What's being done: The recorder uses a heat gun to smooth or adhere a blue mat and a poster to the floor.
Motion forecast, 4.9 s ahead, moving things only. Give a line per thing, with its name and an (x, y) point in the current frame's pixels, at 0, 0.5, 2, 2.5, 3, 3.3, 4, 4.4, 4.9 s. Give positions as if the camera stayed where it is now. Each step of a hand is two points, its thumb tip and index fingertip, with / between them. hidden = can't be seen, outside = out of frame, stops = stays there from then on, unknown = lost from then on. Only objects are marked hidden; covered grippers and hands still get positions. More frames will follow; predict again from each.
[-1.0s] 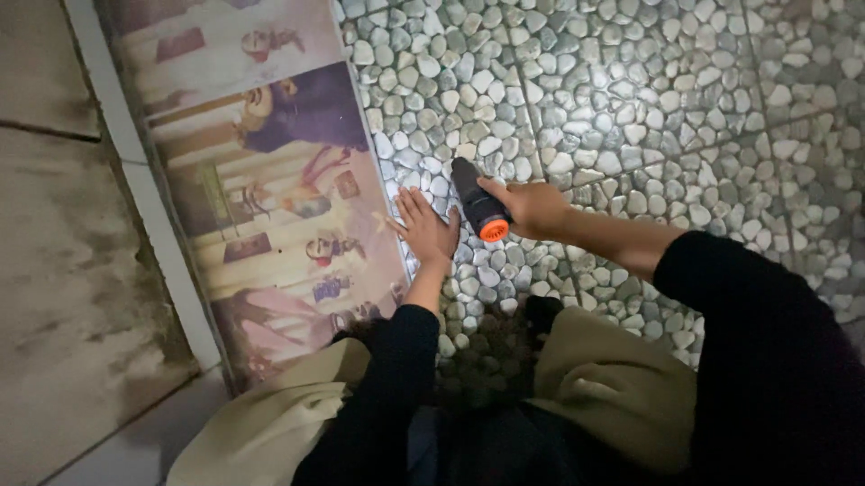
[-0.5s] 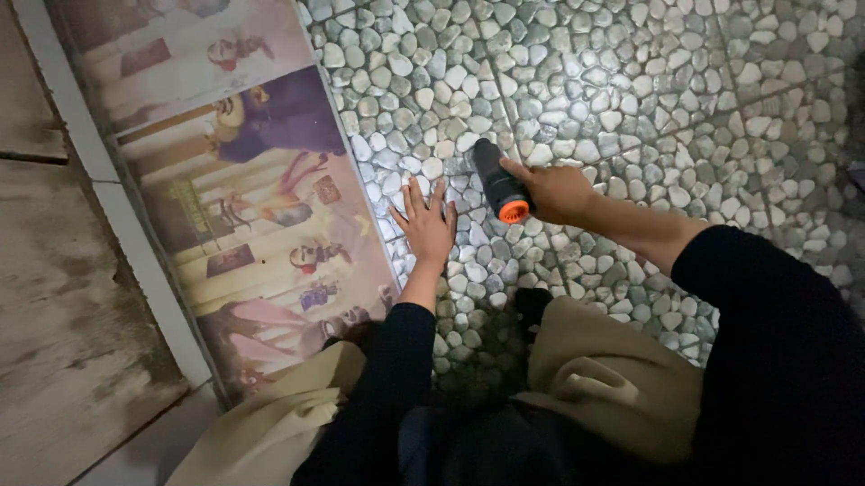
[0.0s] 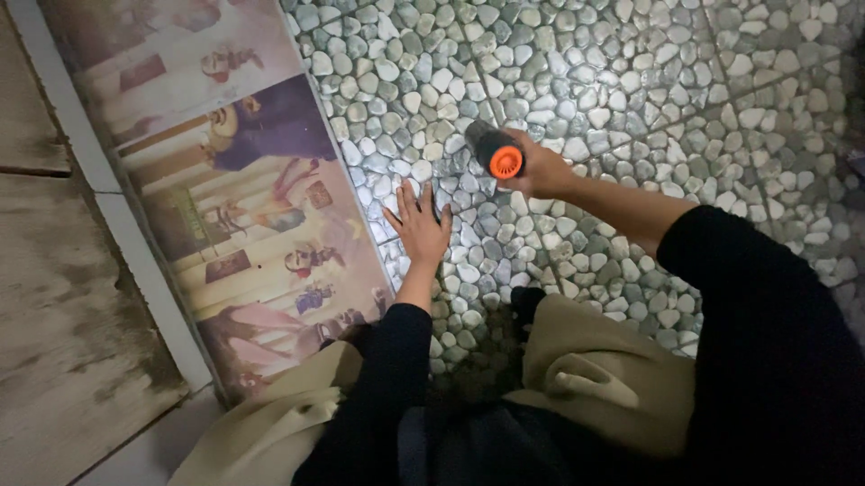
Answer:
black and orange heat gun: (495, 150) (455, 136) (335, 125) (301, 151) (258, 163) (245, 168) (194, 184) (149, 201) (159, 162)
left hand: (448, 207)/(427, 185) (448, 205)/(426, 182) (363, 175)/(335, 148) (326, 180)/(290, 171) (304, 188)/(255, 183) (288, 189)/(244, 179) (286, 193)/(257, 182) (299, 195)/(276, 184) (275, 191)/(239, 184)
right hand: (502, 187)/(509, 132) (458, 173)/(463, 119) (359, 157)/(343, 103) (328, 166)/(293, 127) (287, 180)/(253, 135) (272, 192)/(248, 144) (221, 202)/(189, 164) (178, 217)/(141, 181) (182, 183)/(152, 134)

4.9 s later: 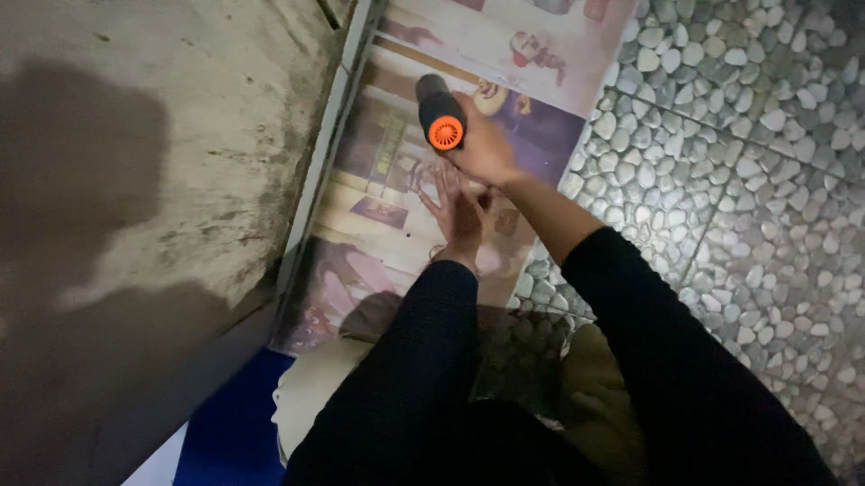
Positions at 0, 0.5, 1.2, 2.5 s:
black and orange heat gun: (439, 113) (489, 145) (550, 171) (576, 154)
left hand: (470, 191)/(452, 163) (496, 193)/(461, 161) (518, 210)/(497, 168) (557, 220)/(536, 181)
right hand: (439, 146)/(459, 89) (491, 183)/(508, 128) (565, 200)/(574, 148) (589, 183)/(586, 126)

